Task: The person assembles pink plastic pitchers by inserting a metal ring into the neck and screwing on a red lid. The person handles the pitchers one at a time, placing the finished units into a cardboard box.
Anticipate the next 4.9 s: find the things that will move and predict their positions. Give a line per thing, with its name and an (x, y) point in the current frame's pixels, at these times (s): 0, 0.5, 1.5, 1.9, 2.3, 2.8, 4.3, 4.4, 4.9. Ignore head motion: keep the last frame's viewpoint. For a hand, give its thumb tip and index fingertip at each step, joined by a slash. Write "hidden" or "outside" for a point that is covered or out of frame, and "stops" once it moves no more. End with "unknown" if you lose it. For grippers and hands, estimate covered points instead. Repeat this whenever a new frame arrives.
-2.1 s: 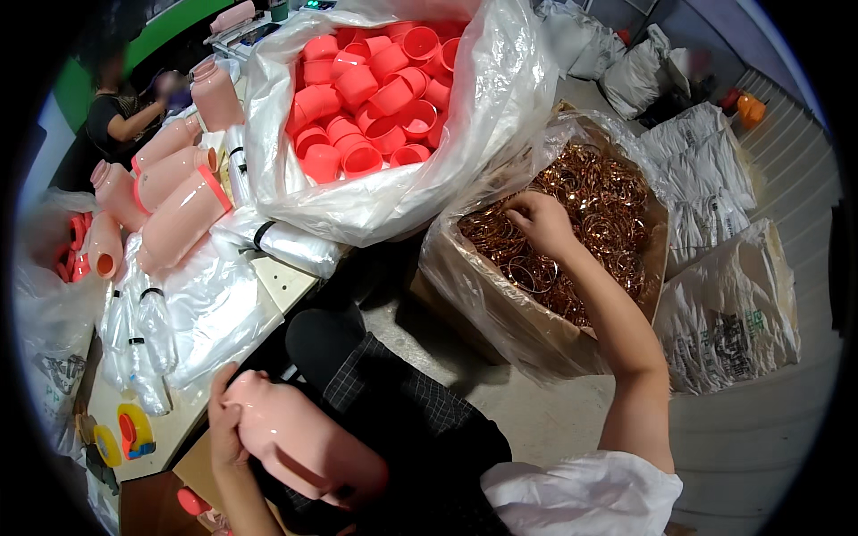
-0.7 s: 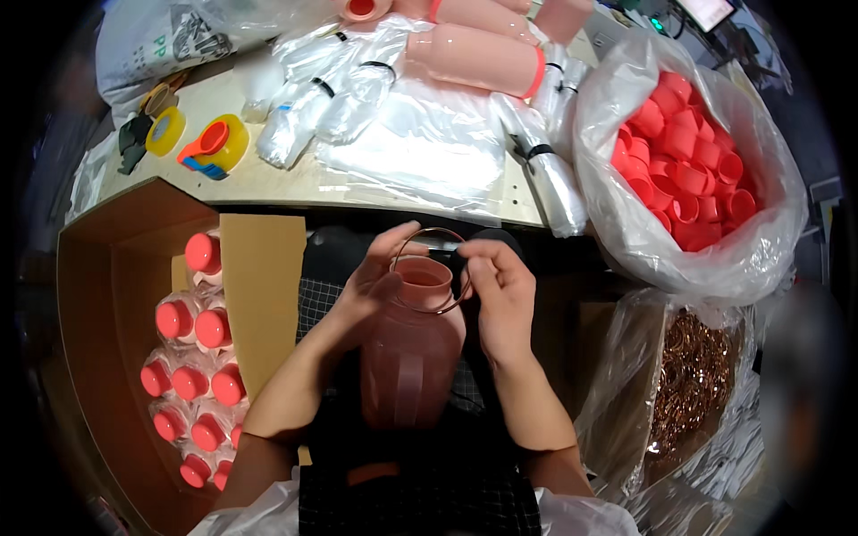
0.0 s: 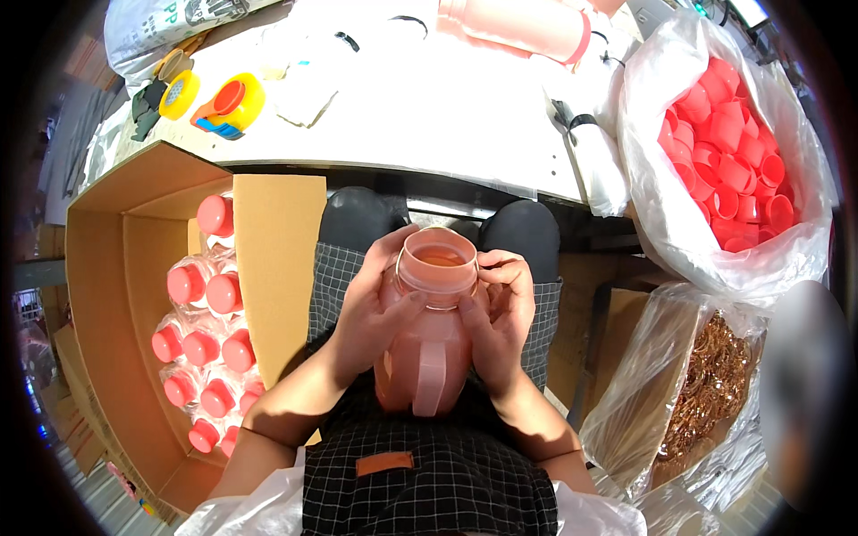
pink plastic pitcher: (428, 338) (429, 340) (434, 346) (436, 342) (450, 256) (433, 285) (478, 319) stops
copper metal ring: (437, 281) (436, 293) (443, 314) (447, 327) (451, 319) (450, 374) hidden hidden hidden
clear plastic bag: hidden hidden hidden hidden (482, 99) (482, 99) (448, 108) (446, 113) (529, 156)
left hand: (425, 291)/(416, 230) (405, 288)/(408, 235) (406, 296)/(431, 253) (422, 265)/(444, 251) (392, 282)/(418, 267) (392, 311)/(395, 264) (489, 163)/(484, 160) (477, 160)/(471, 158) (516, 176)/(527, 195)
right hand: (460, 294)/(480, 272) (469, 281)/(459, 246) (484, 292)/(469, 263) (471, 267)/(462, 236) (492, 394)/(549, 344) (706, 162)/(697, 164) (533, 294)/(527, 234) (533, 290)/(527, 237) (549, 207)/(547, 198)

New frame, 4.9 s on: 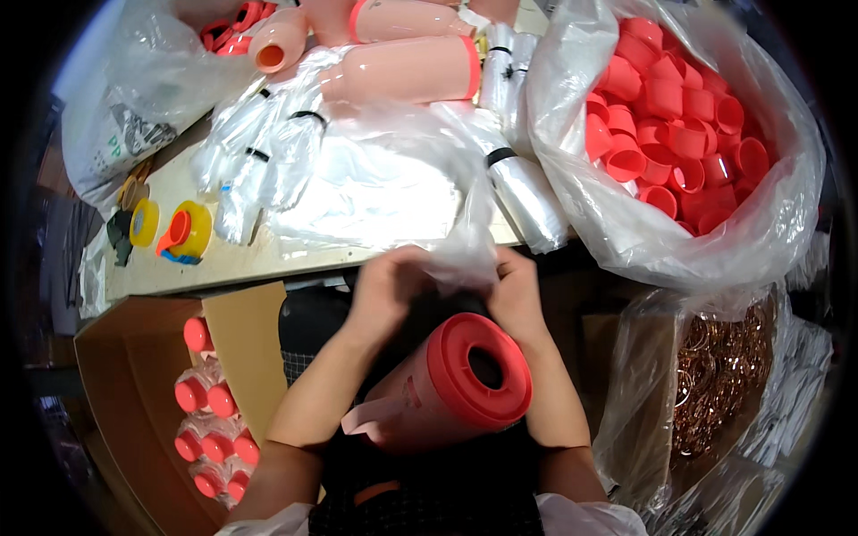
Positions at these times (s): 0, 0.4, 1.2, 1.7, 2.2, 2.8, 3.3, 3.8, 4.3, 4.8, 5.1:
pink plastic pitcher: (440, 391) (440, 391) (150, 391) (178, 348) stops
pink plastic pitcher: (405, 71) (405, 71) (405, 71) (405, 71) (359, 177) (390, 419) (386, 415) (385, 424) (391, 426) stops
copper metal ring: hidden hidden hidden hidden hidden hidden hidden (377, 319) (393, 350) (377, 388) (387, 396)
red plastic lid: (360, 435) (358, 435) (182, 401) (168, 347) stops
clear plastic bag: (449, 214) (482, 266) (142, 372) (186, 356) stops
left hand: (422, 253)/(440, 267) (398, 288)/(395, 281) (201, 427)/(194, 419) (214, 364)/(220, 365) (202, 319)/(190, 281) (327, 343)/(360, 295) (331, 331)/(358, 299) (310, 354)/(354, 289) (365, 366)/(370, 311) (349, 385)/(353, 352) (341, 381)/(356, 354)
right hand: (470, 269)/(467, 261) (552, 277)/(551, 274) (188, 436)/(157, 376) (284, 169)/(274, 124) (358, 231)/(359, 115) (712, 345)/(712, 335) (715, 374)/(717, 369) (430, 306)/(419, 289) (418, 386)/(420, 379) (413, 386)/(417, 387) (415, 368)/(404, 355)

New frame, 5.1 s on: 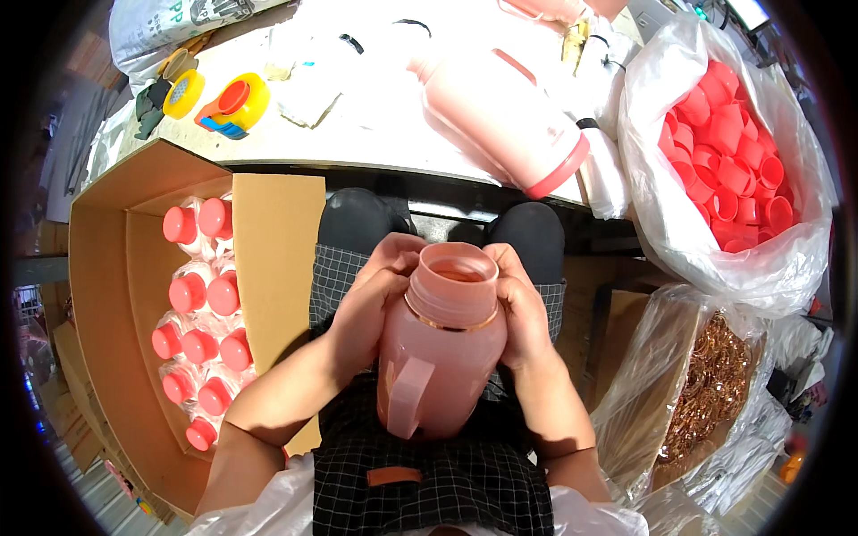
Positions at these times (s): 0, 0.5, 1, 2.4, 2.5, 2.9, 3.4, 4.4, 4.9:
pink plastic pitcher: (440, 348) (456, 339) (357, 294) (444, 291) (422, 281) (360, 227) (494, 329) (509, 316) (509, 316)
copper metal ring: (452, 306) (478, 299) (378, 380) hidden hidden hidden hidden hidden hidden
red plastic lid: hidden hidden hidden (688, 213) (699, 209) (421, 340) (407, 352) hidden hidden
clear plastic bag: (409, 114) (409, 114) (409, 114) (409, 114) (409, 114) (409, 114) (409, 114) (515, 112) (576, 164)
left hand: (407, 278)/(431, 253) (426, 255)/(440, 247) (312, 338)/(326, 300) (389, 298)/(395, 278) (370, 289)/(380, 273) (313, 266)/(308, 229) (442, 237)/(446, 237) (476, 116)/(481, 129) (495, 180)/(498, 189)
right hand: (487, 281)/(479, 266) (492, 270)/(499, 210) (452, 323)/(503, 291) (702, 205)/(703, 197) (713, 195)/(719, 182) (427, 329)/(420, 310) (530, 282)/(511, 249) (520, 212)/(519, 210) (535, 222)/(534, 210)

